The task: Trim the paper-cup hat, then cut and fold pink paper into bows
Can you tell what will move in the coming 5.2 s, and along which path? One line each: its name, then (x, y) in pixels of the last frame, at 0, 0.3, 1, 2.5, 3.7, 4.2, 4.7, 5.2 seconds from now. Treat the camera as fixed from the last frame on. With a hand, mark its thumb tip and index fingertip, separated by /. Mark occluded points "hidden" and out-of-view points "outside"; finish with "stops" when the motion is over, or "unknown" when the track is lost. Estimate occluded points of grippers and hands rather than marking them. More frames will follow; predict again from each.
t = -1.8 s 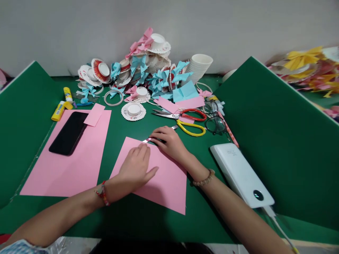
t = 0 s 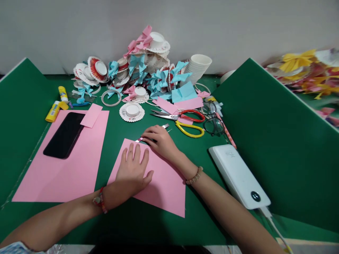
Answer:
pink craft knife: (151, 134) (152, 135) (152, 136) (145, 132) (140, 132) (156, 133) (156, 133) hidden
pink paper half-sheet: (153, 175) (152, 175) (151, 176) (152, 175) (152, 175) (152, 176) (152, 169) (165, 123)
left hand: (150, 168)/(146, 149) (158, 174)/(148, 151) (148, 166)/(141, 149) (146, 164)/(140, 148) (146, 165)/(140, 149) (145, 164)/(139, 148) (137, 151)/(134, 138) (133, 160)/(133, 138)
right hand: (141, 138)/(140, 139) (143, 139)/(141, 140) (143, 139)/(141, 140) (134, 136)/(134, 137) (134, 133)/(134, 132) (154, 162)/(152, 144) (156, 146)/(162, 147) (190, 118)/(189, 120)

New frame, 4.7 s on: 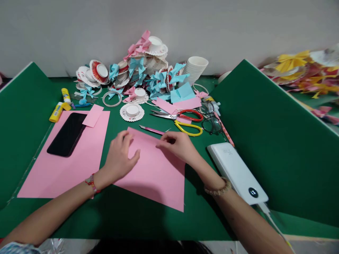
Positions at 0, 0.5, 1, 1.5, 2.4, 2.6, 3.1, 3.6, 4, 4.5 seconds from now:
pink paper half-sheet: (151, 167) (164, 122) (166, 120) (162, 121) (147, 126) (143, 124) (151, 134) (159, 142) stops
pink paper half-sheet: hidden (150, 174) (152, 174) (133, 157) (86, 115) stops
left hand: (137, 149)/(134, 137) (133, 158)/(133, 137) (132, 156)/(130, 140) unknown
right hand: (155, 144)/(161, 145) (187, 116)/(187, 119) (189, 117)/(188, 119) (189, 117)/(186, 118) (160, 137)/(166, 120) (144, 158)/(138, 142) (156, 117)/(157, 121) (173, 112)/(174, 105) (176, 113)/(177, 111) (176, 113)/(178, 112)

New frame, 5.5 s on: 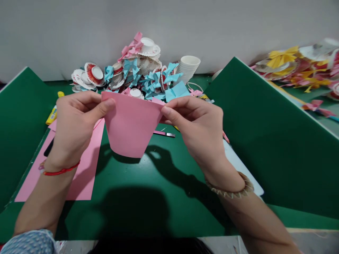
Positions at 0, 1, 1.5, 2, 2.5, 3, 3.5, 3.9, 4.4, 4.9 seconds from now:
pink paper half-sheet: (131, 126) (136, 117) (145, 100) (121, 113) (136, 115) (133, 121) (143, 136) (137, 147) (136, 142) (159, 129)
left hand: (117, 101)/(115, 108) (122, 101)/(121, 103) (119, 98)/(108, 123) (122, 104)/(120, 106) (129, 108)/(125, 114) (116, 99)/(120, 107) (135, 120)/(134, 127) (143, 129)/(148, 133) (133, 121)/(134, 127) (123, 122)/(121, 129)
right hand: (161, 108)/(163, 111) (170, 100)/(172, 103) (182, 91)/(183, 96) (148, 155)/(148, 169) (155, 114)/(161, 118) (151, 117)/(158, 119) (161, 112)/(163, 116) (150, 128)/(147, 133) (171, 103)/(170, 108) (174, 102)/(175, 109)

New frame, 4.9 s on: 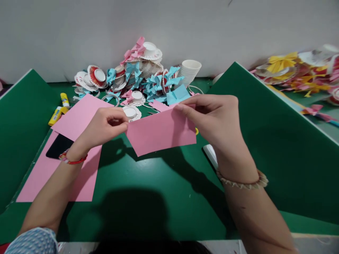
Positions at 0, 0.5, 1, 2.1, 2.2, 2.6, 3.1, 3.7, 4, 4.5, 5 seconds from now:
pink craft knife: (163, 135) (163, 135) (163, 135) (163, 135) (163, 135) (163, 135) (163, 135) (163, 135) (163, 135) (163, 135) (152, 135)
pink paper half-sheet: (161, 132) (142, 123) (142, 122) (135, 129) (132, 128) (136, 124) (139, 152) (141, 149) (145, 149) (143, 155) (133, 154)
left hand: (125, 125)/(124, 131) (142, 117)/(139, 117) (138, 117)/(139, 118) (127, 102)/(128, 120) (131, 110)/(125, 116) (136, 117)/(132, 116) (142, 130)/(140, 136) (142, 138)/(140, 144) (121, 134)/(119, 140) (132, 136)/(129, 142) (119, 135)/(118, 139)
right hand: (176, 106)/(177, 113) (131, 164)/(138, 159) (158, 118)/(161, 121) (161, 145)/(156, 154) (157, 143)/(152, 154) (165, 111)/(162, 105) (153, 129)/(151, 127) (147, 138)/(145, 140) (154, 138)/(152, 141) (153, 141)/(150, 145) (157, 135)/(155, 133)

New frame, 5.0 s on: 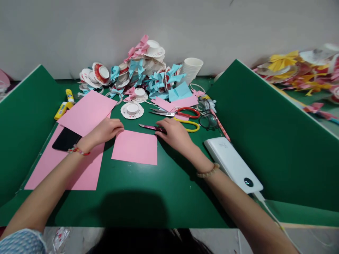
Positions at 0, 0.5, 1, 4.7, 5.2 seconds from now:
pink craft knife: (155, 128) (168, 128) (168, 140) (163, 145) (163, 145)
pink paper half-sheet: (136, 147) (139, 145) (137, 141) (135, 140) (134, 140)
left hand: (122, 128)/(122, 132) (147, 160)/(146, 154) (141, 154)/(144, 152) unknown
right hand: (159, 130)/(157, 127) (170, 130)/(168, 130) (165, 131)/(167, 135) (163, 146)/(161, 147) (160, 146)/(161, 146)

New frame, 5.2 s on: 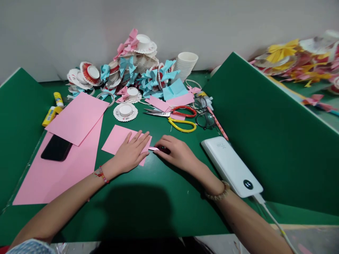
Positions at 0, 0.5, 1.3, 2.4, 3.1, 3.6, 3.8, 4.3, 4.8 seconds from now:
right hand: (154, 151)/(155, 150) (163, 146)/(165, 148) (157, 148)/(159, 150) (159, 146)/(161, 148) (162, 149)/(162, 151) (161, 147)/(161, 149) stops

